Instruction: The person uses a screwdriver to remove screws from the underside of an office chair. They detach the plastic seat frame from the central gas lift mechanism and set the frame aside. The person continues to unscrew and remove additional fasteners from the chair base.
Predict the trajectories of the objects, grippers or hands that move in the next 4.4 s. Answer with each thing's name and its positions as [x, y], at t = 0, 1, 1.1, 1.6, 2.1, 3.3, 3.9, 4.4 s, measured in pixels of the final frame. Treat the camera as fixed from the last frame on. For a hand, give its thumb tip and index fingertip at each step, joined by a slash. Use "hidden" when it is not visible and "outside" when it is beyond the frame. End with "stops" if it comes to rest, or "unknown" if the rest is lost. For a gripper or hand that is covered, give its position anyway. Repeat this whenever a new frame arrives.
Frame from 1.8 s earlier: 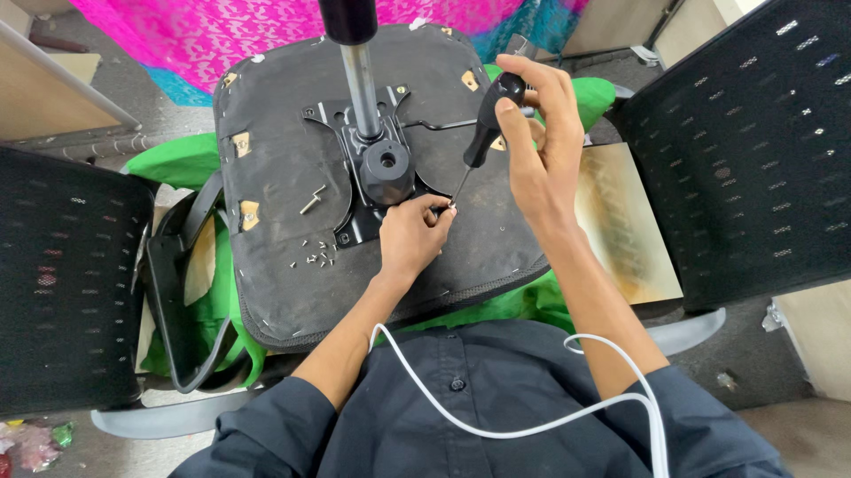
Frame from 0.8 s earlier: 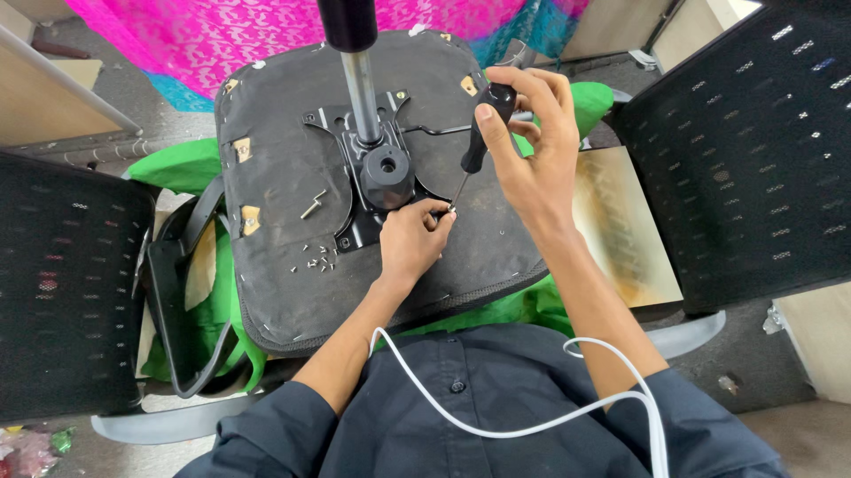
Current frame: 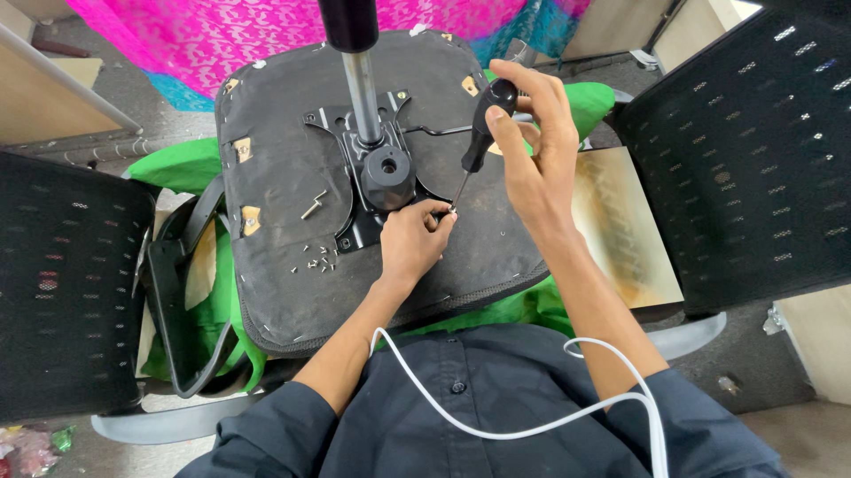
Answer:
right hand: [494, 116]/[496, 73] [477, 119]/[493, 78] [477, 118]/[495, 79] [473, 123]/[492, 80] [478, 123]/[490, 74] [471, 120]/[482, 80] [467, 125]/[477, 86] [464, 128]/[480, 88]

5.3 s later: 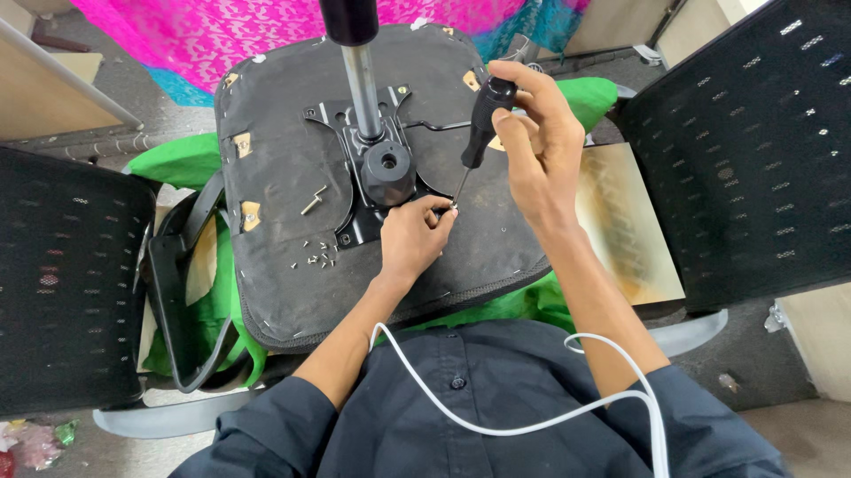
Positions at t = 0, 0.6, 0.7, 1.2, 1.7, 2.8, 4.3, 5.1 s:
black-handled screwdriver: [480, 134] [486, 133] [484, 134] [484, 134] [483, 139] [477, 143] [486, 133] [502, 150]
right hand: [499, 118]/[501, 74] [514, 116]/[503, 78] [495, 106]/[493, 67] [507, 119]/[500, 68] [479, 117]/[492, 76] [468, 120]/[488, 84] [496, 119]/[513, 68] [506, 120]/[550, 70]

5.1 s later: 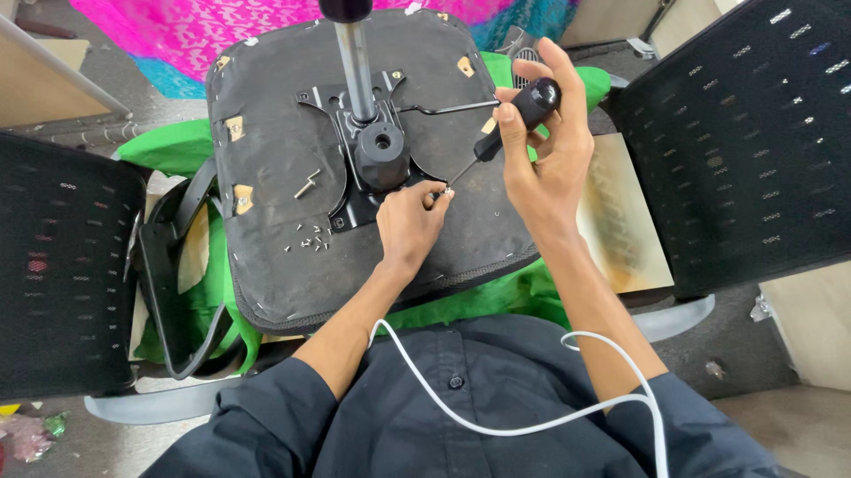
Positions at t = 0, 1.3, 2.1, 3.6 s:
black-handled screwdriver: [497, 137] [375, 139] [217, 125] [173, 149]
silver bolt: [441, 193] hidden [307, 240] [307, 240]
left hand: [450, 194]/[443, 189] [318, 239]/[301, 228] [233, 221]/[225, 203] [222, 181]/[196, 149]
right hand: [502, 107]/[545, 56] [391, 89]/[420, 48] [184, 91]/[200, 48] [161, 129]/[98, 92]

